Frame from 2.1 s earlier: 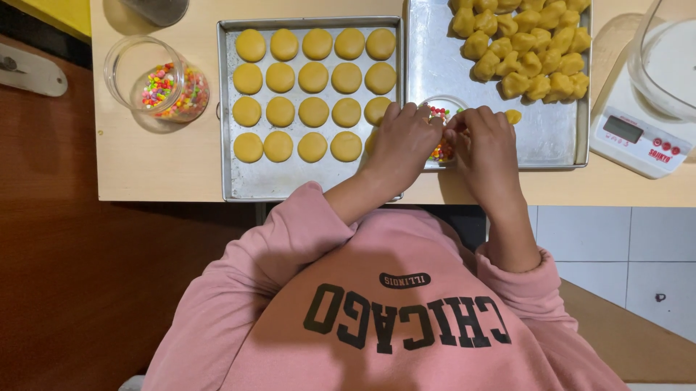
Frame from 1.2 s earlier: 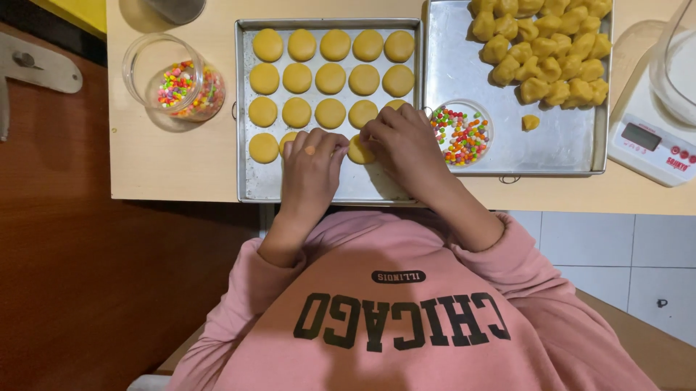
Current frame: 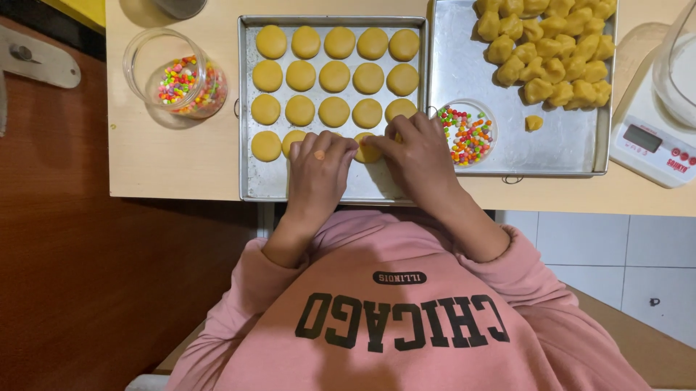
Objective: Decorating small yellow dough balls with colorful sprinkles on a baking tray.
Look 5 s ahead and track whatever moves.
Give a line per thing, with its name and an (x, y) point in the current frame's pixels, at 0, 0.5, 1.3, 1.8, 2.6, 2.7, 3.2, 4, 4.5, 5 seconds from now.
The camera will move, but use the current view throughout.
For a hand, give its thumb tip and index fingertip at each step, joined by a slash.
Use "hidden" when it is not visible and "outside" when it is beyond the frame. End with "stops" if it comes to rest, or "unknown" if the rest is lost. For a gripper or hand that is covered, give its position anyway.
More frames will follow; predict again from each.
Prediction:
left hand: (351, 153)/(353, 148) (357, 151)/(361, 148) (351, 164)/(361, 160) (347, 162)/(360, 157) (346, 159)/(361, 147) (346, 159)/(361, 147) (345, 158)/(360, 146) (436, 153)/(449, 145) (437, 146)/(449, 143) (441, 149)/(460, 139)
right hand: (386, 143)/(372, 141) (413, 137)/(396, 132) (459, 137)/(454, 131) (455, 136)/(454, 133) (377, 141)/(374, 142) (377, 143)/(374, 144) (389, 153)/(379, 152) (471, 153)/(472, 133) (475, 141)/(472, 137) (484, 130)/(482, 128)

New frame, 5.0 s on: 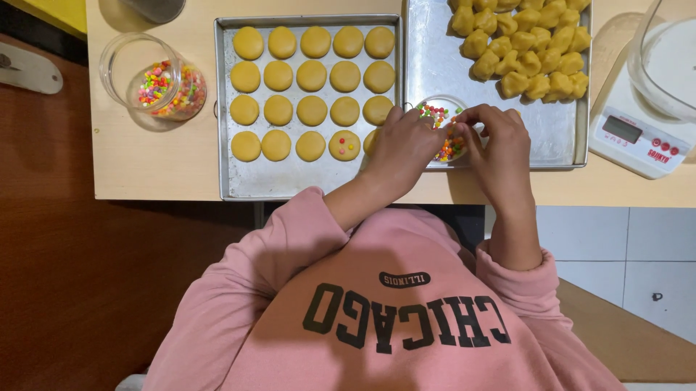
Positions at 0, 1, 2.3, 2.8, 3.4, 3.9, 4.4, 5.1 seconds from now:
left hand: (423, 145)/(441, 135) (443, 136)/(446, 135) (274, 141)/(276, 138) (275, 142)/(279, 139) (301, 148)/(300, 140) (299, 149)/(306, 138) (297, 154)/(302, 145) (292, 157)/(305, 147)
right hand: (462, 125)/(460, 123) (458, 126)/(460, 122) (312, 131)/(312, 133) (320, 136)/(320, 138) (327, 125)/(324, 125) (340, 128)/(334, 127) (350, 126)/(341, 124) (453, 125)/(448, 119)

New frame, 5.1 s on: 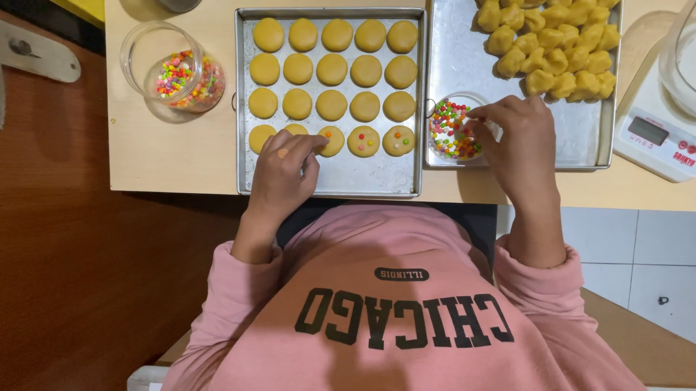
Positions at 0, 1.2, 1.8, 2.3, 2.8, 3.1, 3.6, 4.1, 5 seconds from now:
left hand: (310, 153)/(324, 143) (300, 156)/(319, 150) (295, 152)/(316, 147) (293, 153)/(315, 148) (295, 151)/(316, 145) (328, 150)/(350, 144) (404, 135)/(427, 131) (449, 132)/(455, 113) (409, 125)/(415, 120)
right hand: (475, 123)/(470, 117) (438, 114)/(439, 109) (338, 134)/(336, 135) (343, 137)/(340, 140) (344, 139)/(344, 146) (453, 104)/(444, 95) (449, 124)/(446, 116) (462, 120)/(461, 110) (434, 135)/(446, 93)

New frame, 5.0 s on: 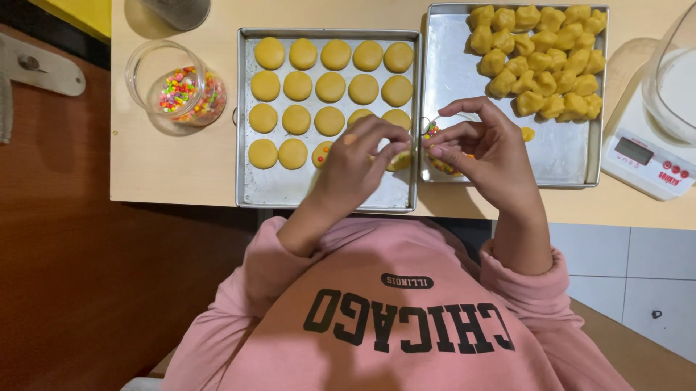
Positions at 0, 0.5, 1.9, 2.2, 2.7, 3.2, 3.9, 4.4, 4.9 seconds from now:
left hand: (404, 144)/(409, 140) (272, 148)/(273, 143) (285, 149)/(290, 144) (274, 155)/(286, 148) (309, 157)/(319, 145) (373, 174)/(378, 167) (341, 173)/(346, 168) (276, 154)/(279, 152) (280, 158)/(284, 154)
right hand: (428, 154)/(440, 114) (439, 140)/(450, 112) (445, 140)/(456, 118) (443, 141)/(453, 119) (432, 149)/(443, 124) (380, 178)/(389, 146) (357, 176)/(362, 144) (379, 165)/(388, 136) (385, 162)/(395, 132)

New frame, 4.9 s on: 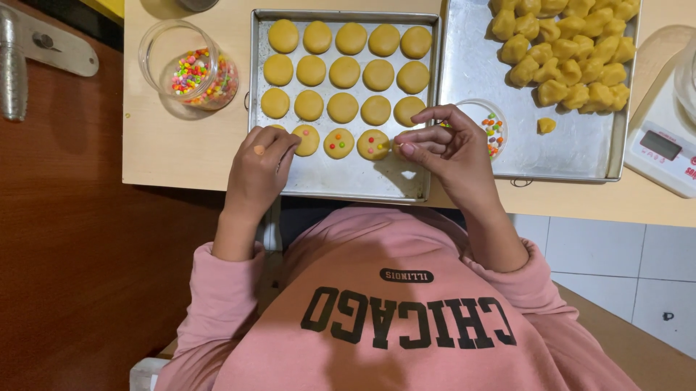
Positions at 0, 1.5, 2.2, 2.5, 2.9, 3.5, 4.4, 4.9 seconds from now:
coral red candy sprinkle: hidden hidden hidden hidden hidden hidden (496, 118) (528, 103)
left hand: (292, 143)/(297, 140) (288, 151)/(292, 148) (287, 152)/(290, 148) (293, 148)/(299, 140) (299, 152)/(307, 144) (445, 137)/(459, 124) (453, 144)/(475, 132) (465, 138)/(481, 141)
right hand: (401, 150)/(412, 119) (307, 134)/(302, 136) (313, 139)/(299, 141) (366, 108)/(342, 83) (505, 114)/(500, 90) (470, 129)/(467, 123) (496, 122)/(504, 107) (531, 103)/(538, 100)

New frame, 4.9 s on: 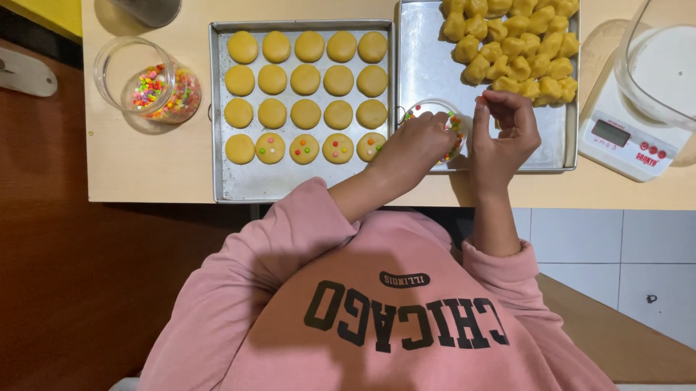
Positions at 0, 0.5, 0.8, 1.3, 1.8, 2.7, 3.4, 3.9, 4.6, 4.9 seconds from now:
coral red candy sprinkle: (480, 100) (480, 100) (474, 101) (437, 100) hidden hidden hidden hidden (372, 107) (372, 107)
left hand: (426, 137)/(441, 139) (437, 142)/(454, 130) (446, 142)/(456, 131) (367, 132)/(373, 125) (327, 133)/(331, 124) (338, 134)/(343, 122) (357, 127)/(356, 107) (345, 125)/(348, 111) (342, 124)/(348, 114) (348, 124)/(354, 112)
right hand: (483, 100)/(488, 97) (481, 99)/(489, 97) (475, 98)/(492, 95) (435, 103)/(451, 88) (381, 109)/(369, 89) (384, 106)/(369, 95) (370, 120)/(361, 120) (366, 111)/(368, 109) (377, 119)/(373, 117) (368, 127)/(362, 122)

